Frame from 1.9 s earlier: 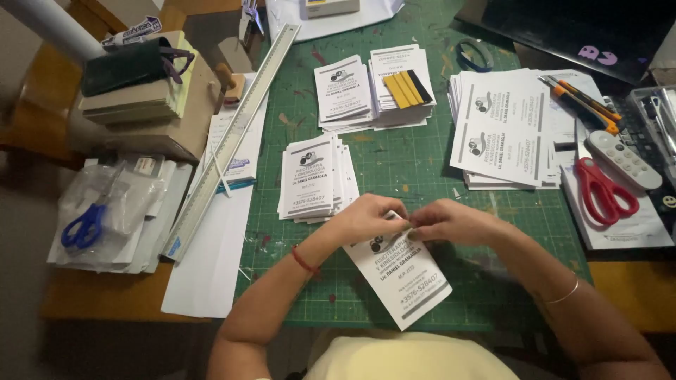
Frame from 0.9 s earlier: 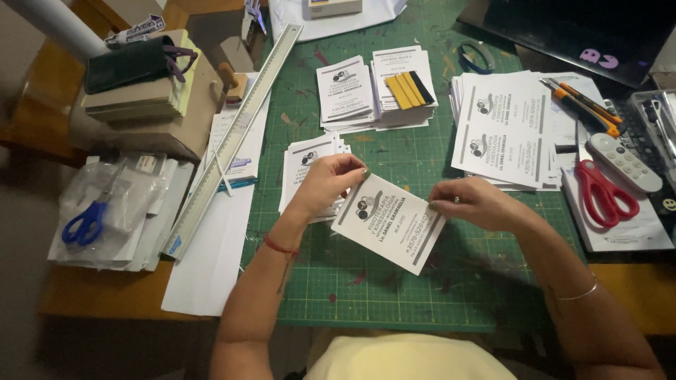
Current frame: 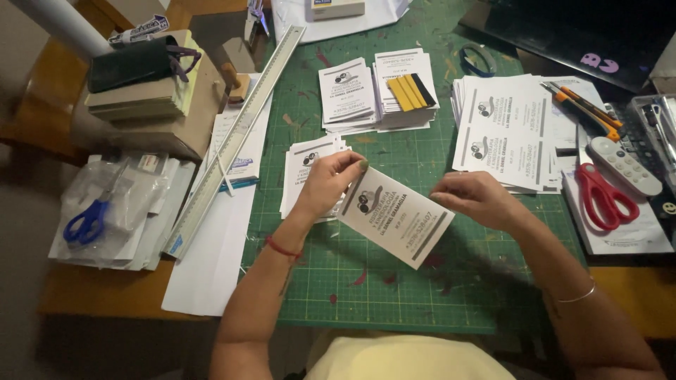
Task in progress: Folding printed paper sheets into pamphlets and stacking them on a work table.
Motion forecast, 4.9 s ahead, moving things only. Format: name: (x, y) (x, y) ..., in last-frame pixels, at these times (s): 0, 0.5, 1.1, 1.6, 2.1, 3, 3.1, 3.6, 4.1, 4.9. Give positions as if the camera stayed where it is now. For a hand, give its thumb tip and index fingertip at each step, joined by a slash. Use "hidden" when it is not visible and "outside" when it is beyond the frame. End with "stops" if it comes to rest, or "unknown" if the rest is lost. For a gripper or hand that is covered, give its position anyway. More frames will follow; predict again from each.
printed white pamphlet sheet: (396, 216) (387, 214) (387, 165) (296, 158) (307, 173) stops
printed white pamphlet sheet: (502, 134) (502, 134) (502, 134) (502, 134) (502, 134) (503, 128) (504, 121) (441, 167) (416, 177) (413, 188)
left hand: (365, 165)/(370, 166) (370, 167)/(374, 168) (364, 158)/(364, 141) (280, 148)/(273, 129) (290, 157)/(277, 150) (301, 140)/(298, 130) (307, 139)/(305, 126) (383, 179)/(386, 161) (400, 186)/(402, 185) (399, 184)/(402, 179)
right hand: (434, 201)/(430, 205) (434, 209)/(430, 214) (433, 192)/(425, 191) (455, 169)/(446, 160) (482, 155)/(490, 135) (480, 158)/(475, 153) (483, 146)/(478, 137) (499, 136)/(488, 139) (430, 192)/(435, 145) (438, 182)/(428, 168)

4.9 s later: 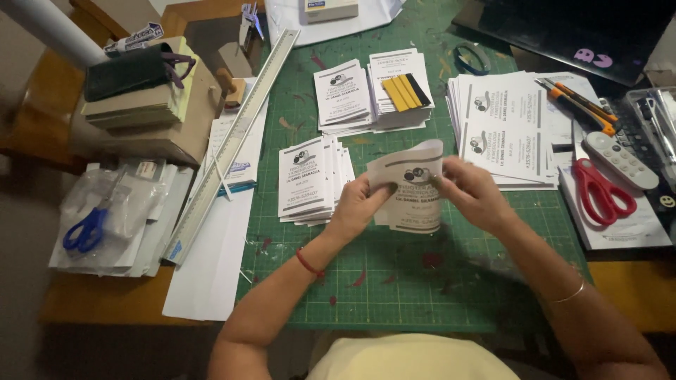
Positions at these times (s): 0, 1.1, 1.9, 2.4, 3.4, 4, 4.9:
printed white pamphlet sheet: (409, 190) (415, 183) (416, 181) (407, 183) (413, 264) (393, 226) (387, 191)
left hand: (396, 186)/(398, 180) (393, 185)/(398, 177) (391, 187)/(399, 179) (388, 179)/(395, 178) (409, 228)/(410, 220) (385, 194)/(389, 191) (354, 164)/(357, 158)
right hand: (434, 183)/(424, 169) (426, 186)/(431, 170) (426, 182)/(437, 169) (439, 174)/(438, 168) (416, 226)/(418, 235) (431, 206)/(427, 218) (440, 189)/(437, 198)

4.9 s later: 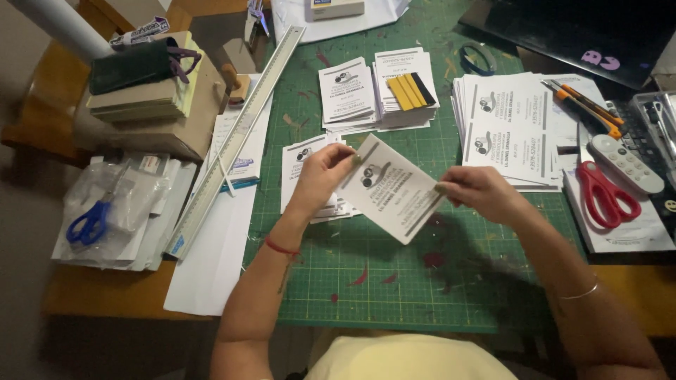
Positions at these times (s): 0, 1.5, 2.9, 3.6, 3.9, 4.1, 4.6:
printed white pamphlet sheet: (391, 189) (307, 173) stops
printed white pamphlet sheet: (506, 128) (506, 128) (509, 127) (430, 175) (409, 185) (404, 182) (411, 186)
left hand: (359, 161)/(362, 156) (283, 161)/(268, 147) (301, 148)/(293, 134) (384, 182)/(388, 183) (393, 187)/(399, 197) (400, 182)/(409, 190) (401, 190)/(407, 175)
right hand: (444, 189)/(440, 197) (484, 153)/(490, 141) (488, 162)/(481, 148) (477, 148)/(479, 153) (435, 194)/(427, 156) (419, 215)/(404, 180) (431, 188)/(430, 172)

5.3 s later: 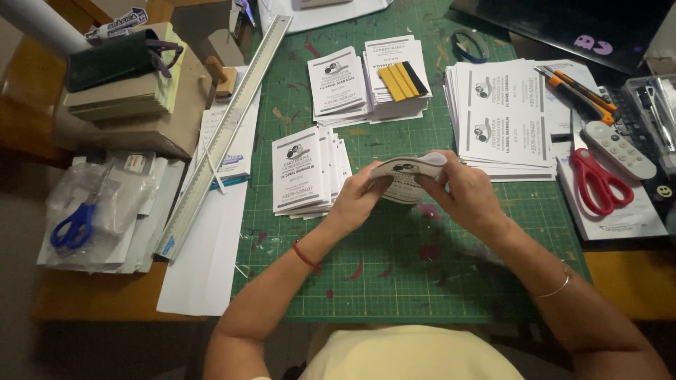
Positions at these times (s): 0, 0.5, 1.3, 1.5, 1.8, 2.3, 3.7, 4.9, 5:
printed white pamphlet sheet: (407, 177) (408, 178) (403, 182) (402, 182) (404, 183) (405, 187) (391, 174) (401, 229) (400, 225)
left hand: (392, 180)/(401, 168) (391, 181)/(404, 172) (390, 177)/(401, 173) (391, 178)/(400, 178) (392, 179)/(400, 186) (398, 179)/(400, 200) (377, 167)/(383, 169) (377, 202)/(382, 197) (371, 191)/(375, 189)
right hand: (426, 177)/(426, 156) (423, 178)/(426, 146) (432, 170)/(425, 168) (434, 170)/(425, 167) (435, 171)/(440, 128) (433, 173)/(436, 130) (430, 185)/(425, 194) (436, 208)/(426, 204) (436, 204)/(422, 199)

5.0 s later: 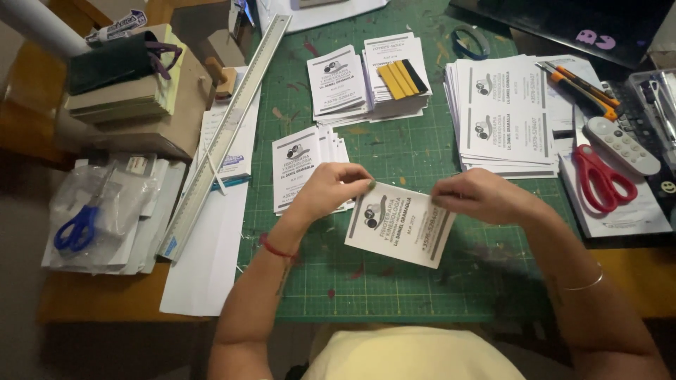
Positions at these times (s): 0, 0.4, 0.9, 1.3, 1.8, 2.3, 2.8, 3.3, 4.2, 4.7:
printed white pamphlet sheet: (400, 224) (385, 193) (340, 145) (297, 172) stops
printed white pamphlet sheet: (507, 111) (507, 111) (507, 111) (507, 111) (507, 111) (507, 111) (507, 111) (506, 113) (425, 167) (401, 174)
left hand: (371, 191)/(376, 188) (354, 166)/(359, 158) (306, 142)/(307, 130) (275, 146)/(279, 151) (280, 144)/(279, 139) (286, 145)/(282, 144) (289, 150)/(284, 141) (288, 147)/(282, 139) (374, 172)/(378, 162) (381, 171)/(391, 165)
right hand: (437, 203)/(423, 198) (434, 186)/(429, 193) (440, 171)/(443, 179) (467, 151)/(473, 130) (472, 157)/(479, 126) (471, 162)/(481, 126) (457, 153)/(477, 131) (472, 144)/(478, 143) (483, 129)/(474, 131) (422, 193)/(404, 155)

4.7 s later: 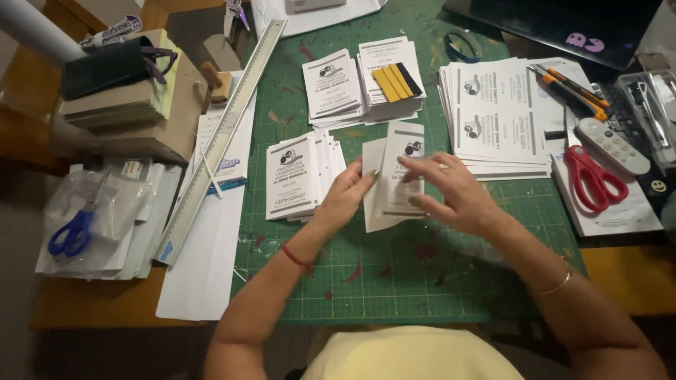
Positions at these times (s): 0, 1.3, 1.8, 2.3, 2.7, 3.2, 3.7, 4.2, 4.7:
printed white pamphlet sheet: (395, 177) (403, 178) (397, 180) (394, 182) (395, 182) (393, 180) (412, 229) (404, 251) (381, 212)
left hand: (376, 174)/(386, 167) (392, 187)/(401, 171) (383, 178)/(393, 173) (382, 172)/(389, 176) (387, 176)/(392, 197) (378, 172)/(390, 181) (389, 205)/(398, 184) (403, 215)/(403, 210) (369, 179)/(371, 175)
right hand: (417, 195)/(399, 158) (412, 188)/(422, 165) (414, 182)/(410, 170) (415, 175)/(409, 171) (417, 178)/(412, 166) (427, 171)/(418, 171) (430, 197)/(425, 204) (407, 219)/(406, 221) (427, 195)/(419, 202)

